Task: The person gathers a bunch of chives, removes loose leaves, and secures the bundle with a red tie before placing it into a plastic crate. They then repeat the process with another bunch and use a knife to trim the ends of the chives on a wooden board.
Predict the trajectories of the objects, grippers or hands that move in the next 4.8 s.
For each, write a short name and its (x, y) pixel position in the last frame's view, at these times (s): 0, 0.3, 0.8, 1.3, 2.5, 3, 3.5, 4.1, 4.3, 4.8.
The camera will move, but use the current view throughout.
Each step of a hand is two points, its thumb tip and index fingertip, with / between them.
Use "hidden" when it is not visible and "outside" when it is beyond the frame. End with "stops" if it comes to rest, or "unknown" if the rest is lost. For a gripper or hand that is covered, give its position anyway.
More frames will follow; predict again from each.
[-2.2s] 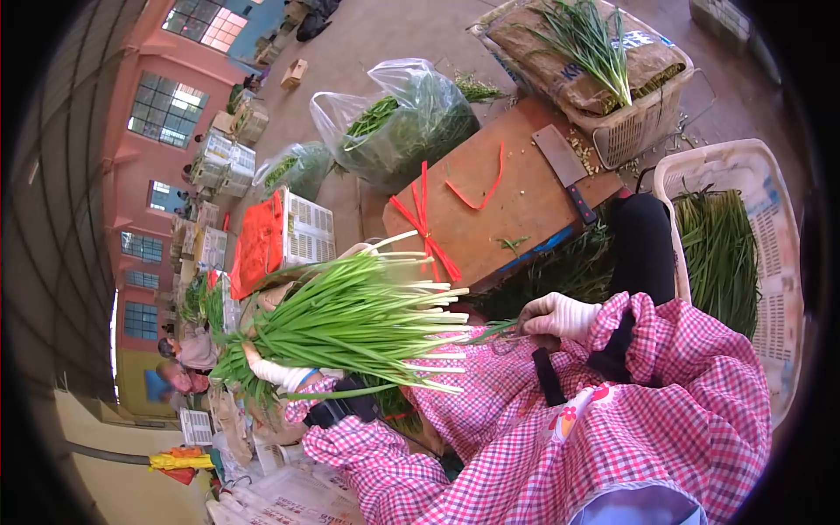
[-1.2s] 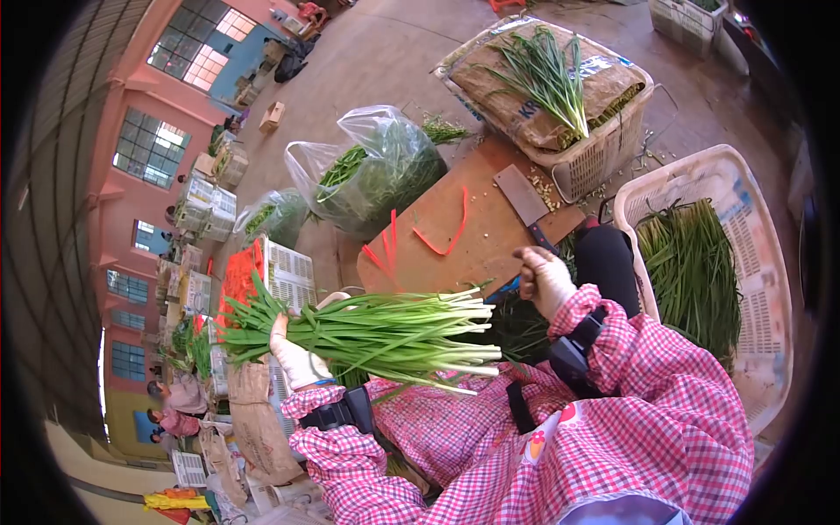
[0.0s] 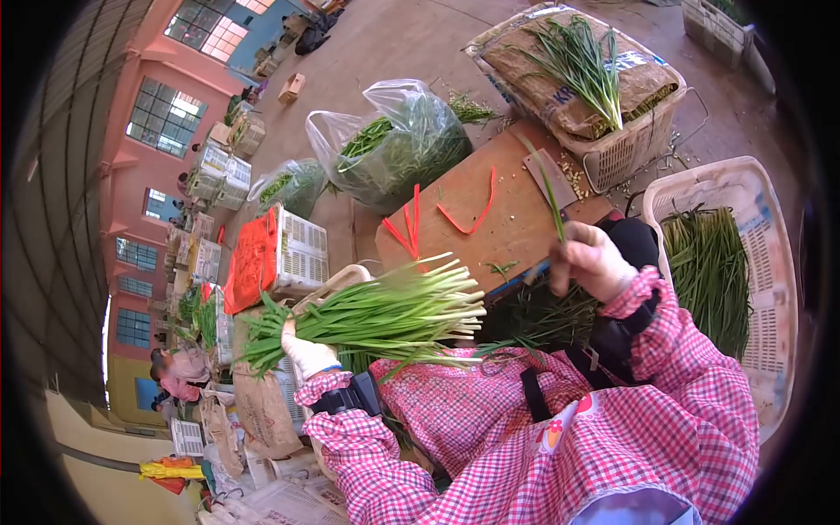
large bunch of chives: (365, 318) (354, 313) (358, 315) (362, 313) (355, 277) (364, 277) (356, 280) (360, 291) (363, 294) (376, 287)
left hand: (289, 314)/(302, 302) (277, 325)/(291, 309) (272, 319)/(284, 307) (283, 302)/(302, 293) (264, 298)/(275, 282) (271, 298)/(281, 279) (268, 308)/(275, 292) (278, 308)/(288, 291) (278, 306)/(290, 290) (295, 306)/(307, 288)
right hand: (568, 250)/(554, 252) (540, 341)/(520, 327) (471, 297)/(458, 304) (523, 328)/(511, 341) (489, 316)/(479, 310) (458, 345)/(456, 351) (536, 349)/(531, 327) (464, 315)/(467, 293) (465, 319)/(477, 302) (455, 314)/(453, 311)

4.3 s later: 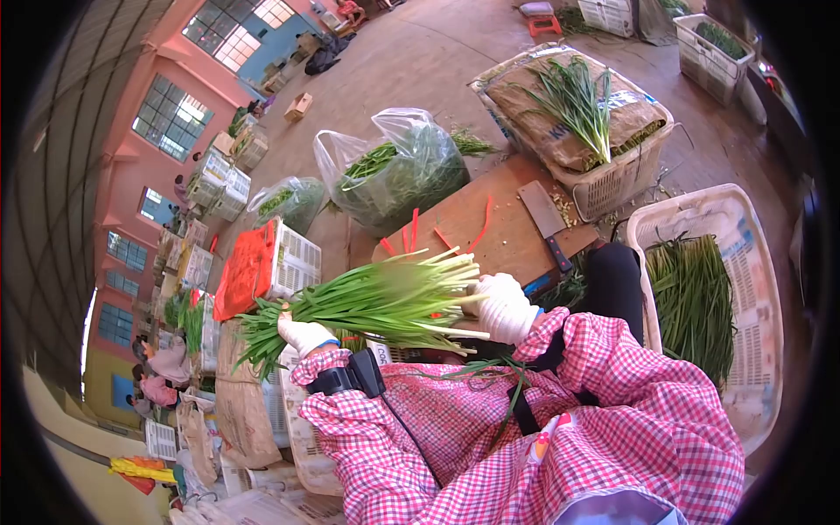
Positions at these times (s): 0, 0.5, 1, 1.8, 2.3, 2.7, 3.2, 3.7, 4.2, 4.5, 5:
large bunch of chives: (361, 302) (374, 298) (384, 310) (348, 310) (364, 309) (387, 302) (393, 287) (365, 269) (362, 267) (371, 269) (369, 269)
left hand: (279, 305)/(291, 292) (294, 309)/(307, 293) (306, 319)/(322, 303) (261, 327)/(275, 314) (278, 314)/(295, 296) (286, 288)/(307, 275) (300, 266)/(317, 252) (276, 269)/(289, 255) (270, 274)/(284, 260) (277, 271)/(295, 254) (266, 258)/(288, 242)
right hand: (459, 325)/(471, 310) (450, 321)/(448, 320) (470, 354)/(449, 345) (483, 340)/(470, 325) (445, 295)/(436, 303) (480, 322)/(466, 319) (543, 356)/(545, 360) (441, 369)/(434, 333) (486, 349)/(478, 335) (438, 307)/(421, 303) (440, 302)/(427, 296)

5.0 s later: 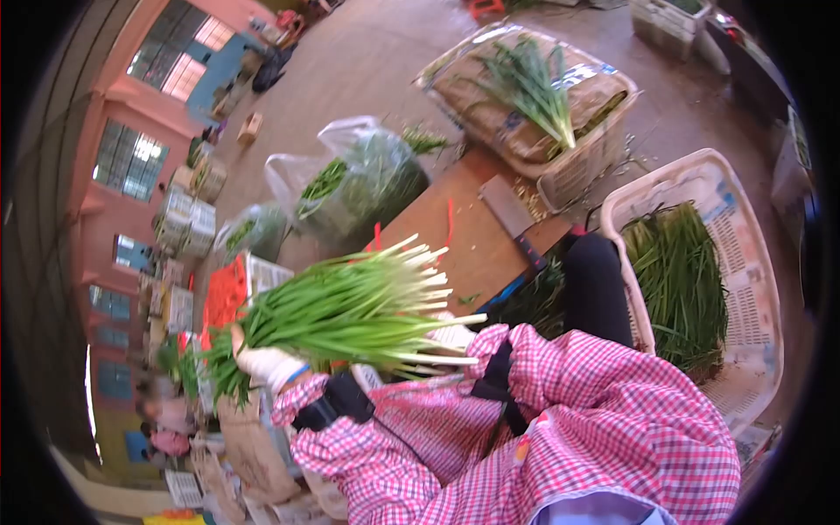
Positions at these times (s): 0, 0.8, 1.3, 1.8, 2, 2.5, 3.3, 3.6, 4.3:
large bunch of chives: (335, 312) (316, 316) (300, 319) (306, 336) (299, 345) (300, 359) (279, 376) (311, 282) (503, 208)
left hand: (230, 324)/(248, 301) (217, 340)/(231, 319) (213, 338)/(228, 317) (201, 334)/(212, 322) (196, 338)/(216, 341) (198, 365)/(193, 341) (219, 371)/(206, 336) (302, 253)/(312, 260) (303, 253)/(321, 233)
right hand: (413, 334)/(399, 328) (406, 394)/(399, 391) (517, 334)/(499, 309) (455, 267)/(451, 213) (447, 385)/(442, 376) (477, 304)/(465, 295) (461, 324)/(424, 251) (396, 369)/(360, 267) (517, 188)/(489, 193)

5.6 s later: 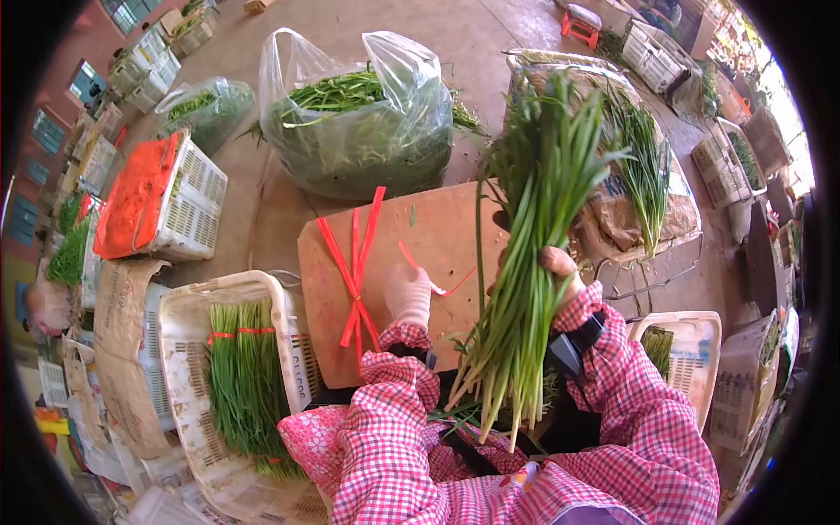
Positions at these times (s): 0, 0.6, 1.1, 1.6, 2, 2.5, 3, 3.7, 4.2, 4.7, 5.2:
large bunch of chives: (532, 243) (456, 250) (438, 247) stops
small bunch of chives: (643, 171) (643, 171) (643, 171) (643, 171) (643, 171) (643, 171) (643, 171) (664, 166) (464, 250) hidden hidden
red tie strip: (442, 293) (398, 311) (405, 311) (417, 310) (411, 314) (416, 314) (418, 319) (410, 319) (409, 319) (407, 315) (418, 311)
left hand: (417, 268)/(413, 271) (410, 310)/(408, 308) (413, 311)/(412, 310) (420, 309)/(418, 307) (417, 314)/(417, 312) (421, 311)/(422, 310) (411, 317)/(403, 311) (417, 316)/(411, 313) (408, 315)/(408, 313) (404, 310)/(408, 310) (425, 308)/(427, 310)
right hand: (544, 252)/(508, 235) (442, 233)/(440, 233) (492, 258)/(496, 233) (450, 327)/(456, 317) (450, 316)/(463, 308) (482, 350)/(482, 344) (674, 251)/(694, 234) (671, 213)/(674, 185) (468, 335)/(483, 289) (509, 333)/(510, 311) (487, 341)/(496, 332)

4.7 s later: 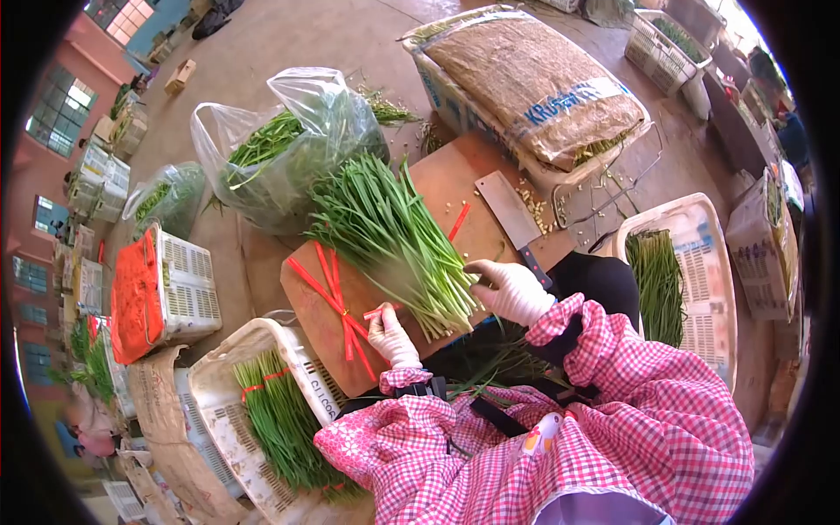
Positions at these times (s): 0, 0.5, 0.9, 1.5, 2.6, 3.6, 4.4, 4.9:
red tie strip: (386, 308) (389, 301) (393, 308) (383, 310) (460, 222) stops
single chive stalk: hidden hidden hidden hidden hidden (422, 290) (368, 318) (376, 319)
left hand: (384, 305)/(389, 304) (400, 296)/(403, 297) (392, 305)/(390, 303) (384, 305)/(384, 306) (374, 304)/(362, 298) (450, 292)/(451, 302) (393, 322)/(403, 314) (411, 320)/(415, 327)
right hand: (475, 290)/(470, 270) (457, 304)/(464, 294) (445, 299)/(450, 291) (490, 366)/(486, 358) (459, 320)/(467, 306) (463, 311)/(464, 311) (485, 375)/(482, 354) (451, 349)/(460, 337)

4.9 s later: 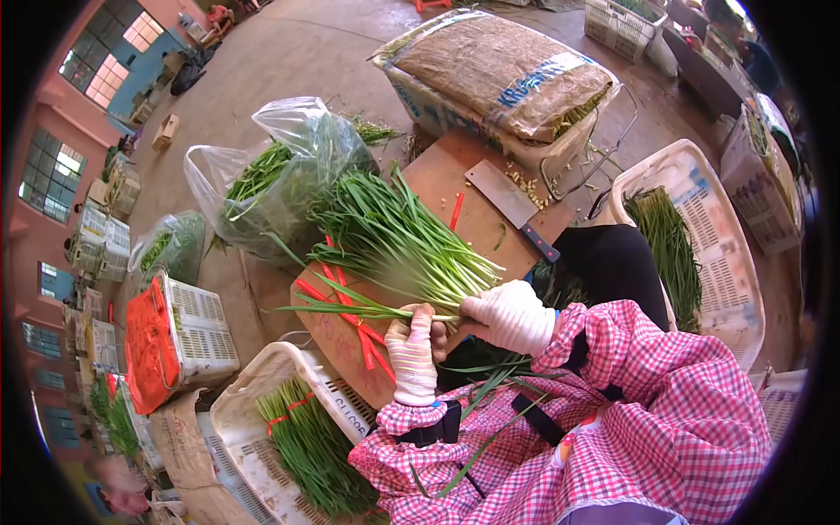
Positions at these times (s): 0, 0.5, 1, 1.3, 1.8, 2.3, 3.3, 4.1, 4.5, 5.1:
single chive stalk: (387, 311) (390, 316) (403, 323) (383, 330) (396, 329) (406, 263) hidden hidden hidden hidden
left hand: (423, 306)/(428, 313) (438, 315)/(441, 317) (440, 317)/(445, 315) (411, 323)/(416, 318) (443, 340)/(448, 338) (436, 267)/(437, 279) (690, 250)/(673, 279) (689, 237)/(679, 253) (691, 240)/(682, 253) (683, 239)/(676, 250)
right hand: (469, 330)/(475, 316) (472, 328)/(471, 325) (511, 281)/(506, 291) (553, 318)/(544, 315) (486, 356)/(481, 347) (539, 394)/(522, 386) (707, 315)/(708, 311) (682, 320)/(683, 333) (684, 337)/(685, 341) (686, 340)/(687, 348)

